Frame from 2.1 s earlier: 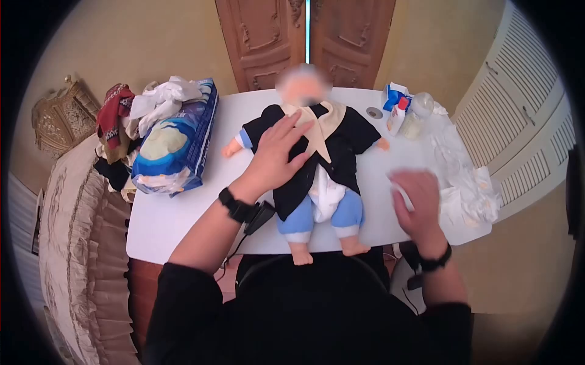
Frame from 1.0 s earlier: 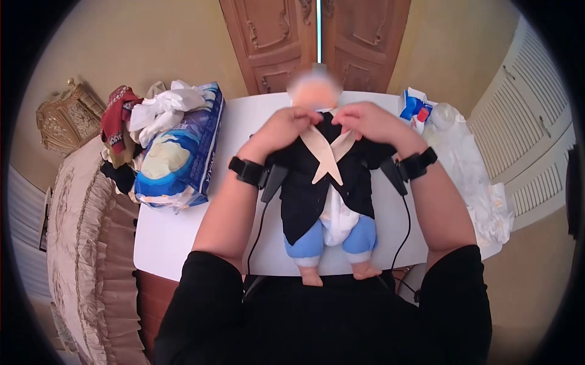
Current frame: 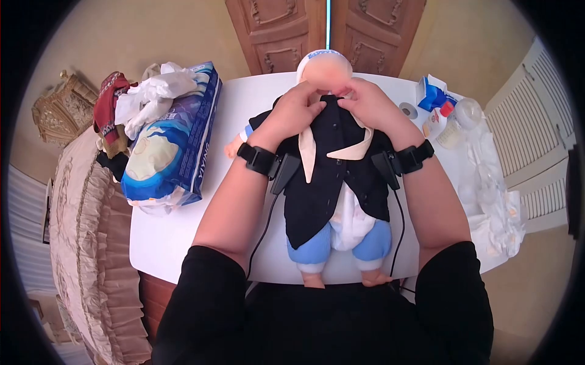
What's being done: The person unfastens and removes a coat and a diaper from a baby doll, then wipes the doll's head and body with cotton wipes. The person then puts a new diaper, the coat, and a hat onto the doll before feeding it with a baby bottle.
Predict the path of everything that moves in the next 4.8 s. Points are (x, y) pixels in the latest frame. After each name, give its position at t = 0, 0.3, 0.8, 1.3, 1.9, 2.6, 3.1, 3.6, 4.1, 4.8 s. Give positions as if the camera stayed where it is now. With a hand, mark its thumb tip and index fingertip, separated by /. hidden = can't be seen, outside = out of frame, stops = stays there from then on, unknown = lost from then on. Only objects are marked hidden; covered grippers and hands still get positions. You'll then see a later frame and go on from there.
left hand: (320, 106)/(326, 89) (323, 103)/(320, 97) (321, 106)/(320, 101) (327, 112)/(322, 105) (330, 114)/(327, 105) (325, 114)/(324, 102) (320, 112)/(318, 108) (322, 120)/(322, 116) (331, 131)/(324, 120) (326, 129)/(324, 125)
right hand: (340, 100)/(335, 90) (335, 104)/(334, 99) (329, 104)/(332, 100) (324, 104)/(333, 102) (333, 110)/(331, 107) (332, 106)/(336, 103) (349, 117)/(346, 110) (334, 127)/(333, 125) (331, 124)/(338, 119) (338, 132)/(336, 124)

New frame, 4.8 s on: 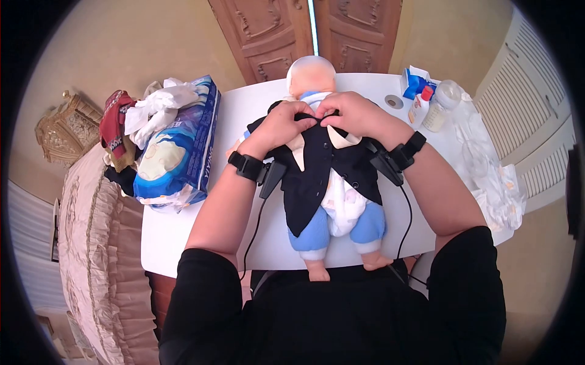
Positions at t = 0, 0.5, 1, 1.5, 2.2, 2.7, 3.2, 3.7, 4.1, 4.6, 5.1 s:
baby doll in blue and white outfit: (327, 162) (327, 162) (327, 162) (327, 162) (327, 162) (324, 157) (330, 159) (331, 169) (331, 169) (331, 175) (327, 173)
black coat with cream collar: (324, 159) (324, 160) (314, 164) (313, 170) (266, 154) (270, 162) (279, 194) (281, 208) (258, 189) stops
white patterned diaper: (343, 205) (343, 205) (343, 205) (343, 205) (343, 205) (330, 191) (356, 191) (359, 203) (353, 202) (361, 196) (349, 194)
left hand: (314, 123)/(312, 120) (320, 126)/(312, 128) (309, 146)/(307, 137) (313, 151)/(311, 143) (255, 141)/(243, 148) (285, 137)/(266, 119) (277, 156)/(261, 145) (274, 178)/(253, 157) (319, 198)/(306, 186) (307, 205)/(302, 195) (307, 206)/(304, 200)
right hand: (324, 125)/(322, 117) (324, 115)/(325, 111) (332, 146)/(327, 138) (320, 148)/(326, 140) (374, 134)/(384, 127) (342, 196)/(360, 150) (367, 186)/(363, 138) (357, 162)/(361, 138) (356, 173)/(354, 148) (326, 221)/(331, 212) (326, 213)/(324, 210)

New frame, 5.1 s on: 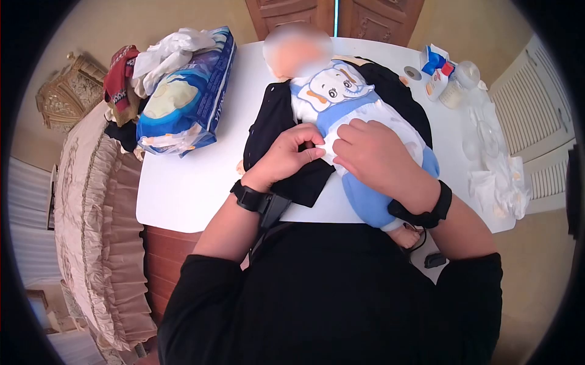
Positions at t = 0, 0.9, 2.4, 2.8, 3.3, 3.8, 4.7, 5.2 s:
baby doll in blue and white outfit: (352, 117) (354, 111) (343, 115) (344, 114) (341, 113) (336, 122) (341, 113) hidden
black coat with cream collar: (274, 130) (292, 157) (285, 165) (287, 167) (282, 170) (276, 172) (345, 113) (384, 81)
white patterned diaper: (379, 132) (357, 149) stops
left hand: (324, 154)/(322, 147) (277, 118)/(259, 118) (242, 155)/(236, 162) (247, 160)/(243, 162) (229, 154)/(225, 159) (232, 115)/(235, 119) unknown
right hand: (347, 159)/(346, 154) (299, 115)/(286, 104) (297, 100)/(277, 91) (300, 95)/(277, 85) (302, 94)/(277, 74) (295, 101)/(273, 77) (286, 115)/(266, 98) (358, 41)/(364, 31)

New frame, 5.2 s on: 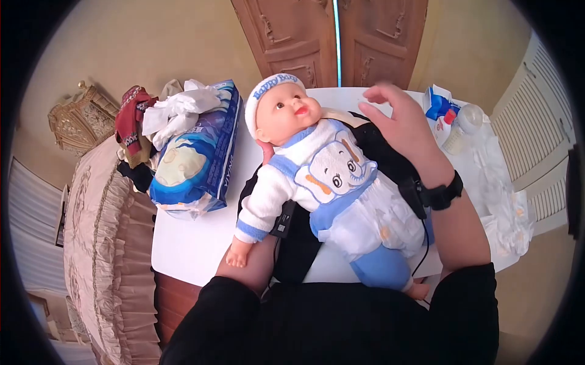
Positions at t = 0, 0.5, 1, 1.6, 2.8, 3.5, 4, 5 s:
baby doll in blue and white outfit: hidden hidden hidden hidden hidden hidden (308, 219) (329, 220)
black coat with cream collar: (384, 155) (385, 168) (385, 161) (382, 151) (351, 95) (201, 132) (154, 262) (190, 239)
right hand: (357, 114)/(364, 98) (355, 118)/(354, 115) (371, 117)/(374, 120) (365, 87)/(365, 93) (331, 70)/(325, 67) outside (104, 210)/(104, 216) (342, 177)/(328, 161)

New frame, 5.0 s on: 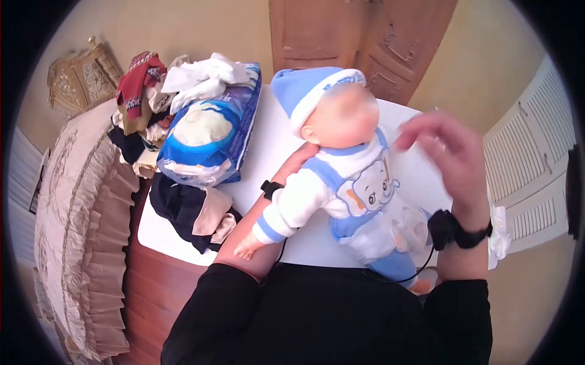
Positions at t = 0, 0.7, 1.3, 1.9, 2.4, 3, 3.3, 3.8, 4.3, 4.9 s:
white patterned diaper: (388, 235) (388, 235) (388, 235) (393, 226) (388, 226) (402, 212) (405, 214) (405, 215) (402, 211) (403, 218)
left hand: (298, 149)/(335, 133) (288, 164)/(325, 144) (304, 116)/(323, 107) (301, 118)/(331, 111) (298, 116)/(321, 114) (286, 127)/(306, 124) (292, 104)/(311, 103) (297, 111)/(313, 112) (289, 121)/(303, 124) (311, 147)/(325, 152)
right hand: (414, 144)/(402, 132) (367, 183)/(395, 138) (366, 179)/(385, 134) (405, 215)/(409, 196) (405, 201)/(403, 191) (380, 249)/(372, 233) (379, 244)/(376, 239) (375, 242)/(378, 241) (389, 210)/(392, 211) (437, 183)/(431, 188)

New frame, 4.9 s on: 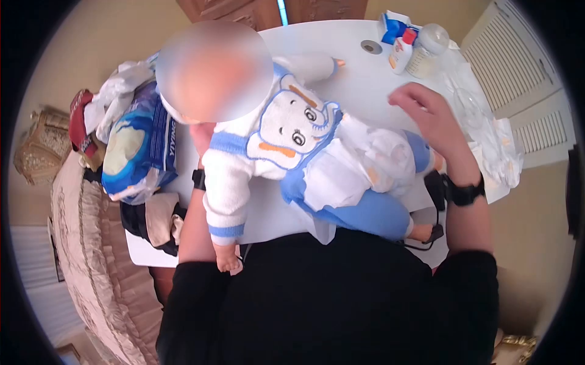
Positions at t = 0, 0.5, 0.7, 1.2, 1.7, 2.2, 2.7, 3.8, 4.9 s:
baby doll in blue and white outfit: (306, 146) (303, 137) (300, 135) (296, 132) (295, 132) (294, 134) (303, 137) (319, 137) (319, 137)
white patterned diaper: (361, 164) (359, 163) (355, 160) (351, 156) (349, 157) (347, 157) (355, 160) (372, 163) (358, 162)
left hand: (230, 110)/(254, 107) (235, 110)/(257, 109) (237, 111)/(257, 109) (244, 86)/(261, 89) (215, 107)/(231, 108) (214, 111)/(225, 110) (197, 110)/(199, 114) (328, 141)/(320, 131) (323, 146)/(315, 147)
right hand: (398, 105)/(395, 112) (351, 112)/(345, 123) (346, 103)/(343, 123) (344, 106)/(339, 121) (344, 105)/(339, 121) (346, 105)/(340, 121) (350, 109)/(345, 120) (360, 124)/(338, 112) (340, 117)/(331, 118)

